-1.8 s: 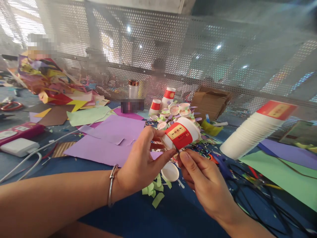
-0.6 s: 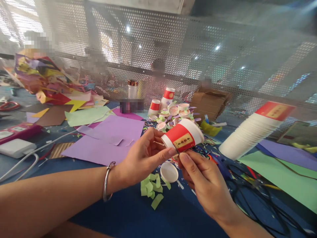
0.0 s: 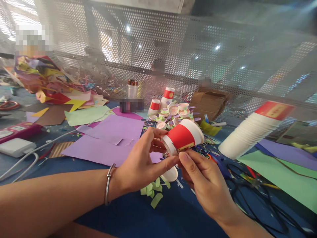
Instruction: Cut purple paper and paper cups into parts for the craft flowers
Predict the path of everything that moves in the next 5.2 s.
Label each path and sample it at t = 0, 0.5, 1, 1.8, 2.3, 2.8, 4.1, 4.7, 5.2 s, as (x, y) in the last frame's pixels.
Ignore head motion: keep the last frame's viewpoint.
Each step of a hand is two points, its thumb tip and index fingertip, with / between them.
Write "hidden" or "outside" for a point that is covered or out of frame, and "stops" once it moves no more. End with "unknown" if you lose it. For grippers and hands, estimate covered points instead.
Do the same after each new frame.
red and white paper cup: (182, 137) (184, 136) (186, 137) (183, 133) (187, 132) (188, 132) (187, 128) (190, 133) (188, 134)
small metal snips: (178, 156) (177, 153) (178, 155) (178, 150) (179, 149) (181, 149) (181, 147) (181, 154) (180, 153)
left hand: (176, 157)/(169, 139) (175, 149)/(165, 142) (176, 156)/(168, 139) (176, 147)/(165, 139) (176, 145)/(168, 138) (177, 146)/(168, 136) (176, 144)/(167, 133) (179, 152)/(168, 138) (179, 152)/(168, 139)
right hand: (180, 154)/(183, 172) (180, 154)/(181, 171) (180, 155)/(182, 173) (181, 152)/(182, 170) (184, 152)/(182, 169) (186, 151)/(183, 168) (188, 154)/(180, 165) (184, 154)/(181, 168) (183, 154)/(183, 174)

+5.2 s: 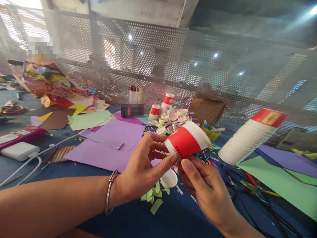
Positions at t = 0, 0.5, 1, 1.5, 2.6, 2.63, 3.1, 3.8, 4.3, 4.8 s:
left hand: (178, 158)/(168, 144) (177, 157)/(167, 142) (176, 155)/(165, 142) (175, 155)/(165, 142) (175, 163)/(171, 145) (175, 164)/(171, 145) (174, 153)/(166, 141) stops

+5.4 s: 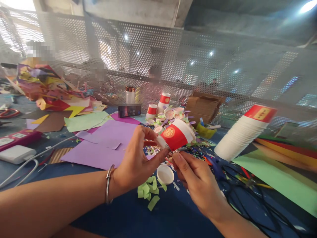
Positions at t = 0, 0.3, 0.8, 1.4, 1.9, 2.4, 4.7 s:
red and white paper cup: (176, 136) (174, 137) (176, 137) (173, 140) (169, 135) (168, 137) (267, 104)
white paper cup base disc: hidden hidden hidden hidden hidden (158, 145) (161, 151)
left hand: (165, 151)/(156, 141) (166, 148)/(156, 141) (171, 150)/(162, 144) (171, 153)/(160, 149) (170, 153)/(162, 146) (164, 145)/(162, 141) (163, 148)/(162, 144)
right hand: (173, 154)/(176, 171) (175, 153)/(177, 171) (173, 155)/(174, 170) (171, 157)/(173, 172) (171, 156)/(175, 171) (176, 154)/(179, 164) (268, 114)/(275, 115)

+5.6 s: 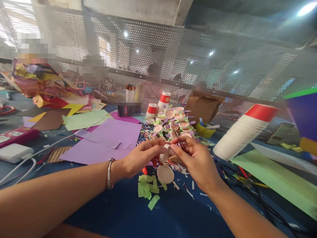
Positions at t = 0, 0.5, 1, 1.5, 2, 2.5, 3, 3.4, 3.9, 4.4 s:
small metal snips: (181, 145) (185, 146) (176, 152) (177, 151) (177, 152) (176, 153) (175, 152) (178, 150) (170, 156) (169, 156)
white paper cup base disc: (165, 153) (165, 155) (163, 150) (166, 156) (165, 158) (163, 158) (163, 157) (165, 156) (160, 146) (160, 147)
left hand: (166, 149)/(168, 151) (164, 146)/(168, 157) (160, 141)/(167, 146) (162, 148)/(169, 149) (162, 147)/(168, 151) (161, 148)/(169, 156) (160, 146)/(169, 158) (163, 146)/(169, 150) (167, 144)/(166, 142) (168, 147)/(168, 142)
right hand: (171, 144)/(172, 145) (174, 146)/(173, 148) (175, 150)/(175, 152) (174, 154)/(175, 160) (175, 155)/(180, 166) (174, 156)/(179, 167) (174, 155)/(178, 168) (179, 150)/(182, 162) (170, 158)/(178, 171) (170, 160)/(176, 173)

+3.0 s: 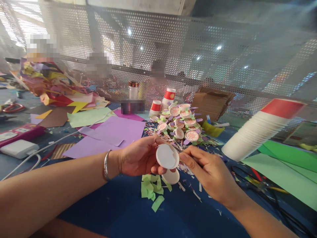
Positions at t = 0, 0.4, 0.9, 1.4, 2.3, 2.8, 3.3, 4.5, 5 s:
small metal snips: (181, 151) (185, 149) (175, 155) (174, 156) (178, 158) stops
white paper cup base disc: (167, 156) (170, 155) (165, 145) (165, 145) stops
left hand: (164, 145)/(175, 158) (168, 144)/(175, 149) (172, 142)/(171, 140) (173, 145)/(173, 140) (171, 159)/(171, 142) (172, 159)/(168, 141) (172, 159)/(168, 141) (174, 159)/(172, 138) (172, 158)/(173, 145)
right hand: (180, 155)/(184, 168) (185, 149)/(189, 162) (176, 158)/(184, 172) (175, 159)/(182, 174) (181, 155)/(195, 171) (178, 159)/(192, 174) (180, 158)/(198, 175) (178, 160)/(193, 175) (179, 159)/(190, 172)

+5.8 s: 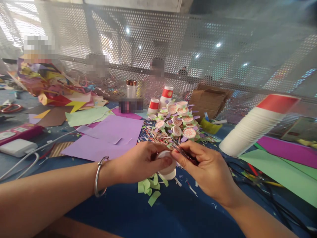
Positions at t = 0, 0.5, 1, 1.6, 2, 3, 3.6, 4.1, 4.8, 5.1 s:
small metal snips: (184, 153) (187, 150) (186, 144) (186, 140) (177, 148) (177, 152) stops
white paper cup base disc: (166, 161) (164, 161) (164, 161) (164, 157) (161, 152) (164, 158) (165, 161) (163, 160) stops
left hand: (176, 162)/(171, 167) (173, 158)/(170, 165) (172, 160)/(168, 165) (173, 152)/(166, 163) (169, 147)/(169, 156) (172, 155)/(169, 163) (174, 156)/(172, 166) (172, 155)/(167, 165) (172, 156)/(164, 167) (172, 157)/(163, 167)
right hand: (173, 154)/(175, 157) (169, 157)/(174, 158) (172, 153)/(175, 156) (176, 145)/(177, 151) (176, 148)/(176, 155) (173, 158)/(180, 165) (173, 158)/(181, 167) (173, 157)/(186, 169) (176, 158)/(191, 172) (175, 158)/(190, 172)

